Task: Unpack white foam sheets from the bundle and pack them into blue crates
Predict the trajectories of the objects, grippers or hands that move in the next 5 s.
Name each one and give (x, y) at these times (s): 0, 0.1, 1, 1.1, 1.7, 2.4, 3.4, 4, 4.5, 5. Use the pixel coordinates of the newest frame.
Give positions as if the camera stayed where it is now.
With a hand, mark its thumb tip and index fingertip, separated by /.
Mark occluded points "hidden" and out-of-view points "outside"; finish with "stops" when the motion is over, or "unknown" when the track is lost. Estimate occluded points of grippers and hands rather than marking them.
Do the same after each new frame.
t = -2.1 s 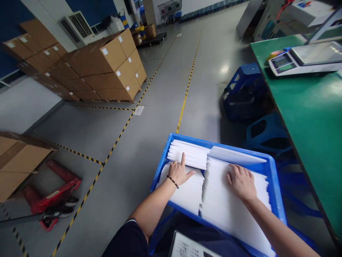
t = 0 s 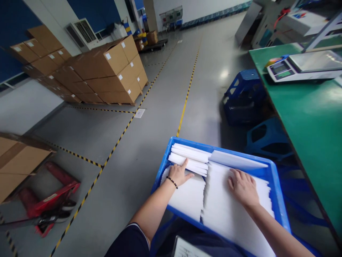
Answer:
left hand: (193, 176)/(187, 159) (193, 176)/(187, 159) (194, 176)/(187, 158) (194, 176)/(187, 158) (193, 175)/(187, 158) (192, 176)/(187, 158) (190, 189)/(190, 157) (184, 177)/(189, 177) (186, 184)/(193, 177) (185, 180)/(186, 179)

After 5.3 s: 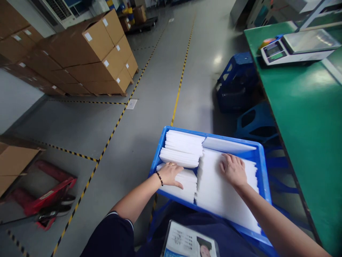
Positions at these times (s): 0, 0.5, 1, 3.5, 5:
blue crate filled with foam sheets: (209, 178) (209, 178) (209, 178) (293, 200) outside
stack of white foam sheets: (181, 165) (181, 166) (179, 163) (324, 209) (324, 209)
left hand: (183, 190)/(184, 169) (183, 185)/(186, 166) (187, 179)/(187, 165) unknown
right hand: (222, 161)/(223, 154) (222, 161)/(223, 155) (222, 161)/(223, 154) outside outside

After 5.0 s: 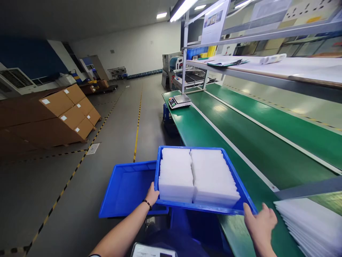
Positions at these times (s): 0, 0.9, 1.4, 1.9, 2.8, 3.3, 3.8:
blue crate filled with foam sheets: (198, 180) (198, 179) (196, 178) (196, 179) (188, 173) (184, 170) (183, 174)
right hand: (241, 201)/(247, 197) (188, 153)/(189, 152) (191, 147)/(188, 149) (190, 147)/(186, 148) (194, 225)/(191, 225) (187, 208)/(186, 211) (206, 208)/(203, 209)

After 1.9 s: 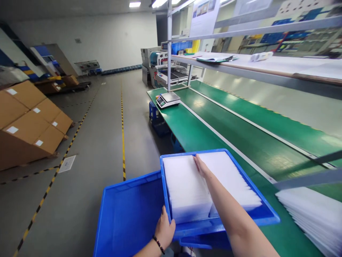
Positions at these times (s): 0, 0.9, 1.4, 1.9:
blue crate filled with foam sheets: (208, 191) (201, 187) (196, 185) (194, 189)
right hand: (196, 154)/(190, 156) (222, 255)/(218, 255) (210, 235)/(208, 236) (230, 229)/(225, 228)

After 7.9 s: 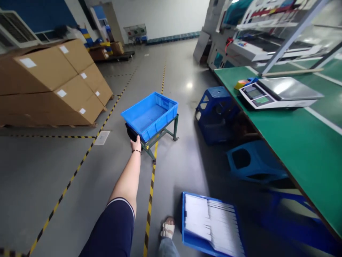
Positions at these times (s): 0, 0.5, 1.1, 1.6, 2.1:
empty blue crate: (151, 116) (150, 116) (169, 131) (189, 151) (213, 221)
left hand: (138, 140)/(134, 140) (143, 132)/(142, 133) (157, 158)/(156, 155) (164, 180)/(161, 169) outside/(169, 253)

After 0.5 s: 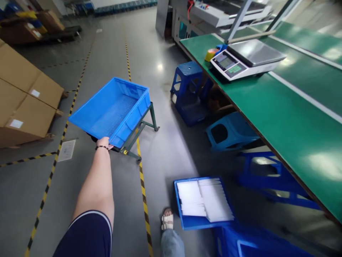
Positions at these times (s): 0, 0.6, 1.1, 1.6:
empty blue crate: (112, 113) (141, 128) (169, 148) (207, 211)
left hand: (109, 136)/(109, 138) (134, 166)/(131, 163) (143, 200)/(138, 184) outside

